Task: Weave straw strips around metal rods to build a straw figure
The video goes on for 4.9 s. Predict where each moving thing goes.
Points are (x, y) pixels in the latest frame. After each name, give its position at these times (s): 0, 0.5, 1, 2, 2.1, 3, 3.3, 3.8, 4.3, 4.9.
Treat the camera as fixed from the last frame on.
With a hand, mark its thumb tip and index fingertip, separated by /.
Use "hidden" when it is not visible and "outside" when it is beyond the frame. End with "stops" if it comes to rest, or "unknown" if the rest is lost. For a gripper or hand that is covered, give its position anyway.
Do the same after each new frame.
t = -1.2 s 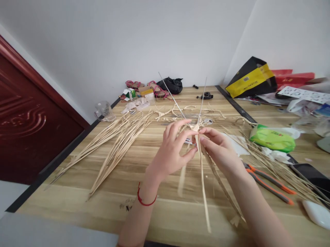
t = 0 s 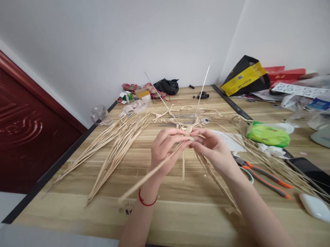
woven straw figure with metal rods: (189, 134) (191, 135) (193, 136) (196, 135) (196, 135) (192, 135) stops
left hand: (190, 143)/(190, 140) (187, 148)/(195, 146) (189, 152)/(199, 148) (193, 148)/(195, 151) (193, 148)/(193, 151) (192, 147)/(194, 146) (189, 147)/(192, 145) (191, 152)/(197, 146) (192, 151)/(196, 144) (190, 145)/(195, 140)
right hand: (191, 143)/(193, 137) (194, 141)/(198, 131) (195, 133)/(194, 137) (199, 129)/(195, 130) (199, 129)/(195, 131) (192, 137)/(192, 136) (191, 140)/(189, 138) (193, 140)/(192, 133) (195, 143)/(194, 133) (189, 146)/(190, 132)

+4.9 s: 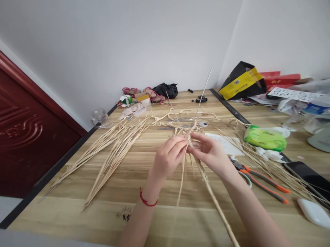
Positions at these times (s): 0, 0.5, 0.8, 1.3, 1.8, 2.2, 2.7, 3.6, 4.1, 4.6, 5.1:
woven straw figure with metal rods: (189, 140) (187, 143) (186, 143) (185, 145) (183, 146) (182, 146) (184, 144) (185, 141) (183, 143) (181, 144) (179, 145)
left hand: (187, 148)/(192, 143) (185, 139)/(183, 144) (184, 140)/(181, 143) (183, 138)/(181, 141) (180, 137)/(180, 139) (180, 138)/(177, 144) (171, 132)/(174, 132) (180, 137)/(177, 140) (179, 136)/(173, 141) (171, 132)/(174, 135) (160, 131)/(160, 130)
right hand: (186, 150)/(187, 136) (183, 151)/(184, 145) (182, 148)/(184, 149) (185, 145)/(185, 154) (185, 147)/(184, 158) (184, 147)/(187, 160) (186, 146)/(186, 155) (187, 143)/(190, 154) (183, 147)/(179, 148) (181, 147)/(178, 149) (182, 148)/(180, 154)

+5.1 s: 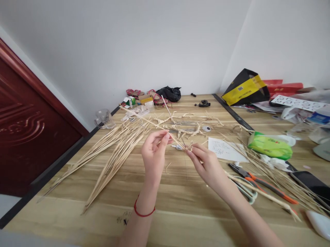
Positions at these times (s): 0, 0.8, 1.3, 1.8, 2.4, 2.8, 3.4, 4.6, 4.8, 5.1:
woven straw figure with metal rods: (187, 149) (184, 151) (186, 153) (187, 153) (189, 153) stops
left hand: (169, 135)/(168, 133) (167, 134)/(165, 130) (176, 141)/(184, 134) (179, 142)/(177, 134) (193, 147)/(184, 136) (189, 143)/(178, 136) (174, 137)/(176, 133) (181, 140)/(173, 132) (180, 141)/(169, 131) (182, 143)/(173, 136)
right hand: (189, 153)/(186, 158) (184, 156)/(180, 161) (185, 156)/(191, 168) (187, 155)/(192, 168) (189, 155)/(185, 161) (189, 156)/(188, 164) (189, 158)/(192, 169) stops

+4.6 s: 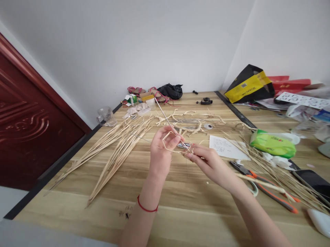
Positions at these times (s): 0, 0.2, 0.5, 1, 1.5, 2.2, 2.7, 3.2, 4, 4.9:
woven straw figure with metal rods: (189, 151) (189, 152) (189, 152) (189, 151) (191, 153) (191, 151) (191, 152) (192, 147) (204, 139) (195, 141)
left hand: (181, 137)/(173, 130) (180, 138)/(169, 128) (182, 140)/(173, 133) (176, 134)/(173, 136) (182, 139)/(179, 133) (188, 146)/(186, 130) (192, 150)/(187, 133) (183, 144)/(183, 131) (188, 157)/(194, 149) (191, 153)/(189, 148)
right hand: (187, 155)/(193, 166) (187, 155)/(190, 165) (187, 156)/(191, 166) (189, 155)/(194, 165) (189, 156)/(193, 166) (190, 155)/(194, 165) (189, 155)/(189, 164) (191, 151)/(192, 158) (203, 140)/(201, 144) (196, 147)/(193, 145)

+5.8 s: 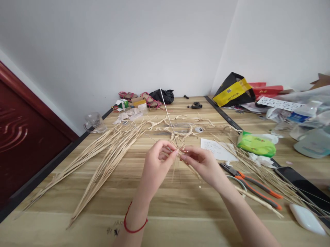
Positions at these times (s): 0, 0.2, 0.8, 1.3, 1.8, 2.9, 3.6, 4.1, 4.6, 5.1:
woven straw figure with metal rods: (180, 152) (179, 151) (182, 151) (182, 150) (182, 151) (184, 150) (185, 150) (187, 151) (184, 152) (184, 153)
left hand: (178, 151)/(175, 151) (180, 151)/(178, 150) (180, 148)/(176, 155) (182, 149)/(178, 152) (182, 150)/(182, 152) (182, 149)/(182, 151) (187, 153)/(183, 156) (181, 148)/(187, 150) (180, 148)/(184, 153) (182, 150)/(183, 151)
right hand: (180, 157)/(178, 153) (180, 157)/(177, 153) (183, 156)/(186, 152) (183, 155)/(186, 156) (185, 154)/(185, 155) (186, 155)/(188, 159) (185, 157)/(188, 159) (187, 156)/(191, 161) (184, 158)/(187, 161) (186, 158)/(188, 162)

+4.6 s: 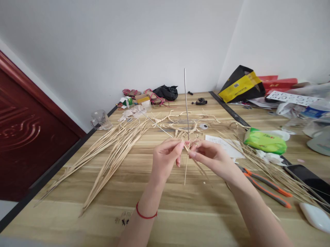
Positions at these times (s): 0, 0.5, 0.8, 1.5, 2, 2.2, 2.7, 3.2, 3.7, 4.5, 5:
left hand: (185, 143)/(189, 148) (187, 145)/(188, 146) (187, 146)/(185, 148) (189, 145)/(185, 149) (187, 142)/(187, 144) (188, 144)/(187, 146) (189, 146)/(184, 151) (183, 140)/(179, 146) (186, 144)/(184, 143) stops

